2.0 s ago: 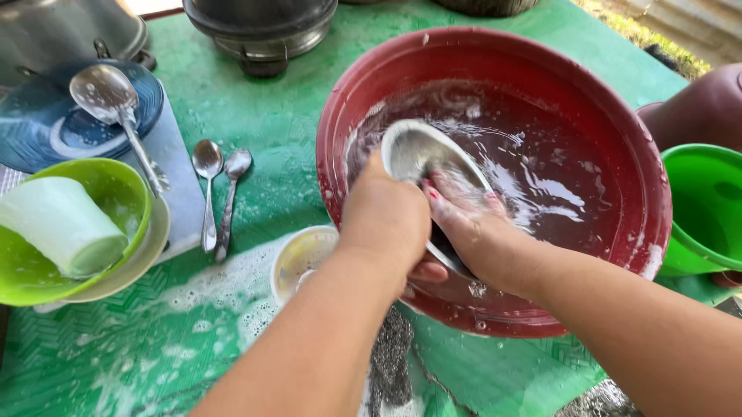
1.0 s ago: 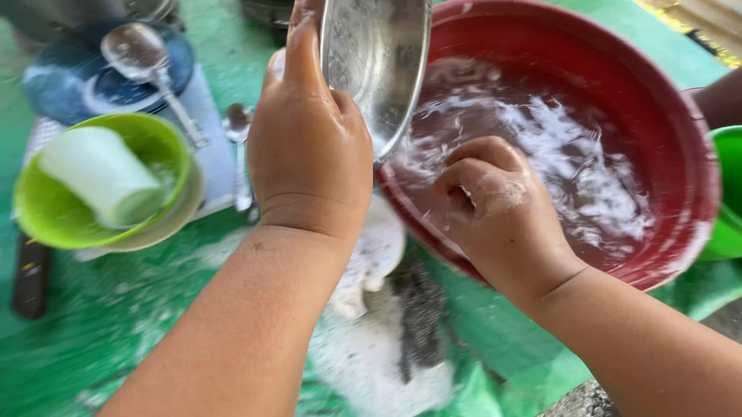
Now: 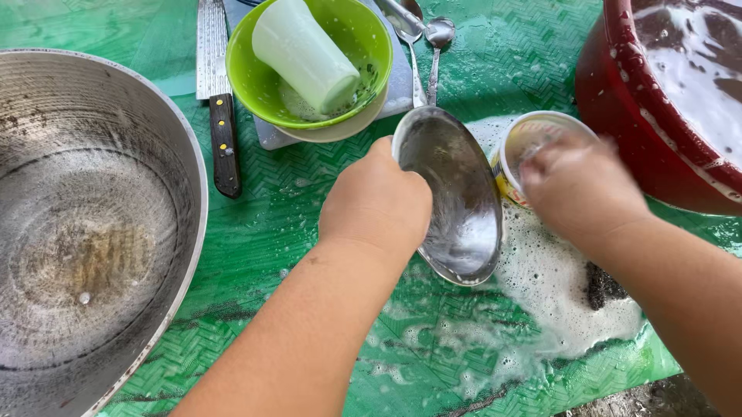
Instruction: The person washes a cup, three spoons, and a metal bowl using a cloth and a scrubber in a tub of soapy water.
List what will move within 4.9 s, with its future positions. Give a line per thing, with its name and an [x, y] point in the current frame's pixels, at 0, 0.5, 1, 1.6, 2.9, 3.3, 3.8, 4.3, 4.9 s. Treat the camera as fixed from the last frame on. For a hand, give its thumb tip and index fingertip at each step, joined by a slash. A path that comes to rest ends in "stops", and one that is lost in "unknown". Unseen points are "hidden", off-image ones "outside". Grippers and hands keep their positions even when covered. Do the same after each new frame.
small stainless steel bowl: [452, 195] [447, 199] [430, 183] [443, 160] [445, 163] [458, 163] [467, 180] [474, 216] [471, 232]
soapy white cloth: [543, 148] [537, 140] [459, 227] [461, 199] [436, 240] [438, 216] [533, 147] [531, 151] [463, 172]
round plastic dish soap tub with yellow label: [540, 156] [540, 156] [540, 156] [540, 156] [540, 156] [540, 156] [546, 147] [545, 144] [560, 177]
left hand: [402, 179]/[393, 158] [406, 165]/[405, 137] [380, 183]/[388, 161] [412, 195]/[397, 137] [408, 213]/[393, 153] [422, 206]/[397, 166] [435, 204]/[412, 189] [443, 232]/[436, 225] [440, 208]/[441, 175]
right hand: [544, 165]/[542, 153] [527, 122]/[523, 102] [452, 260]/[426, 223] [438, 270]/[420, 232] [456, 271]/[430, 226] [444, 247]/[418, 216] [546, 158]/[524, 133] [523, 165]/[515, 142] [453, 149]/[449, 121]

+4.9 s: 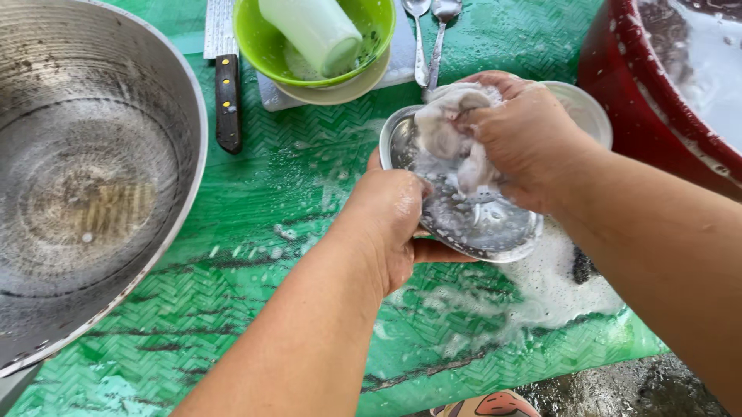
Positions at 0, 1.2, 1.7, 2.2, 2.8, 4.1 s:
small stainless steel bowl: [461, 191] [425, 173] [442, 167] [457, 131] [422, 175] [440, 209]
soapy white cloth: [457, 130] [438, 200] [460, 175] [577, 57] [533, 134] [433, 124]
round plastic dish soap tub with yellow label: [574, 118] [574, 118] [574, 118] [557, 126] [549, 131] [566, 127]
left hand: [432, 164]/[437, 136] [389, 170]/[384, 115] [394, 182]/[396, 121] [361, 99]/[397, 115] [341, 103]/[378, 126] [403, 113]/[403, 162]
right hand: [450, 111]/[448, 84] [426, 241]/[428, 206] [435, 224]/[440, 170] [514, 85]/[523, 65] [529, 151]/[522, 137] [450, 132]/[425, 120]

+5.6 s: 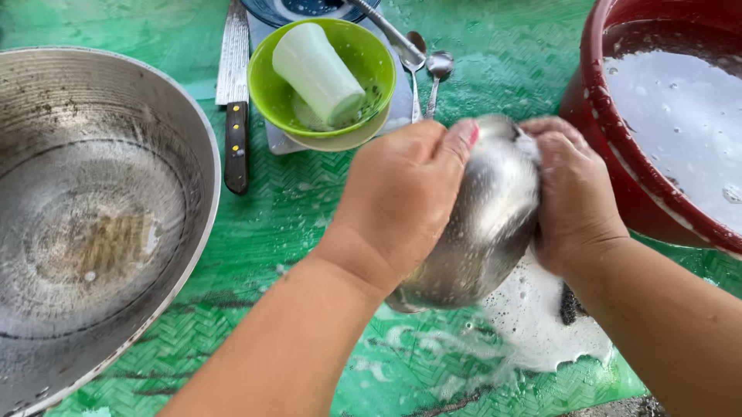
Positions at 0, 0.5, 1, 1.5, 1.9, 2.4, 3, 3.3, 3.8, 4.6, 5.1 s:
small stainless steel bowl: [478, 220] [440, 221] [423, 137] [458, 218] [451, 235] [453, 231] [449, 248] [447, 229] [435, 233] [468, 226] [477, 265]
soapy white cloth: [527, 148] [435, 162] [483, 162] [510, 178] [503, 166] [495, 151] [453, 196] [537, 150] [488, 165] [466, 167] [472, 161]
round plastic dish soap tub with yellow label: [546, 170] [546, 170] [546, 170] [526, 170] [521, 164] [525, 170] [525, 170] [525, 170] [500, 162] hidden hidden
left hand: [465, 143]/[439, 178] [405, 119]/[428, 153] [369, 96]/[389, 121] [397, 156]/[419, 192] [379, 197]/[401, 218] [376, 185]/[402, 197] [391, 170]/[412, 189] [386, 160]/[403, 187] [369, 175]/[389, 206] [403, 127]/[433, 157] [443, 141]/[461, 190]
right hand: [521, 143]/[508, 126] [450, 158]/[433, 130] [488, 158]/[471, 163] [518, 190]/[500, 175] [500, 156]/[499, 158] [480, 172]/[471, 137] [457, 199]/[447, 162] [533, 102]/[527, 104] [484, 178]/[470, 155] [474, 139]/[449, 121] [484, 170]/[448, 145]

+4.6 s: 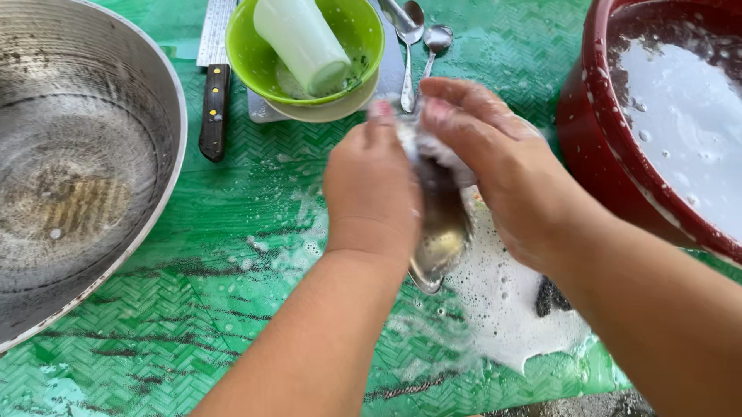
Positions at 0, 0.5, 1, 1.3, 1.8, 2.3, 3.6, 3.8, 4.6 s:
small stainless steel bowl: [438, 214] [438, 255] [418, 226] [433, 244] [439, 150] [456, 207] [473, 154] [493, 162] [495, 146]
soapy white cloth: [441, 151] [442, 144] [427, 162] [449, 145] [540, 180] [455, 148] [535, 122] [492, 103] [468, 214]
left hand: [377, 101]/[412, 138] [413, 118]/[433, 175] [387, 89]/[419, 154] [400, 92]/[433, 160] [310, 83]/[356, 82] [415, 76]/[450, 114] [432, 173]/[407, 104] [442, 139]/[431, 98] [434, 141]/[434, 117]
right hand: [449, 121]/[430, 99] [453, 154]/[420, 124] [436, 151]/[427, 121] [441, 139]/[439, 129] [560, 174]/[538, 156] [445, 165]/[431, 124] [570, 69]/[561, 78] [490, 104]/[471, 109] [496, 242]/[440, 186]

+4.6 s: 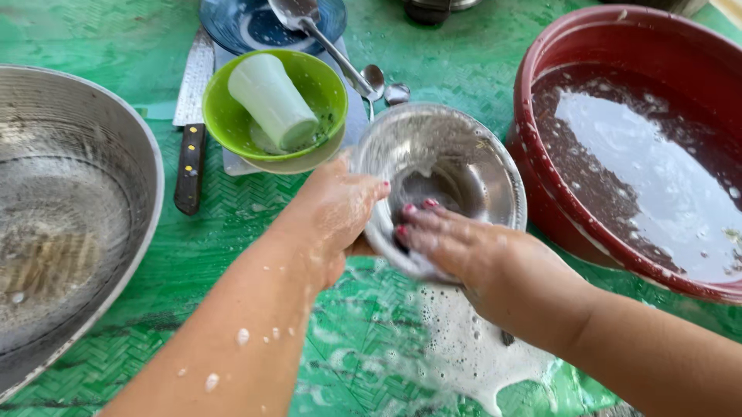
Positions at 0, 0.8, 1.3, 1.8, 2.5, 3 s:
small stainless steel bowl: [441, 188] [421, 197] [476, 244] [420, 189] [382, 171] [416, 144]
soapy white cloth: [423, 249] [434, 261] [441, 162] [494, 138] [384, 175] hidden
left hand: [387, 186]/[387, 164] [378, 207]/[367, 165] [414, 257]/[432, 187] [342, 177]/[390, 189] [311, 155]/[354, 150] [457, 173]/[447, 178]
right hand: [452, 273]/[395, 226] [424, 278]/[414, 257] [421, 234]/[423, 160] [466, 160]/[463, 158] [423, 244]/[399, 179] [464, 144]/[419, 161]

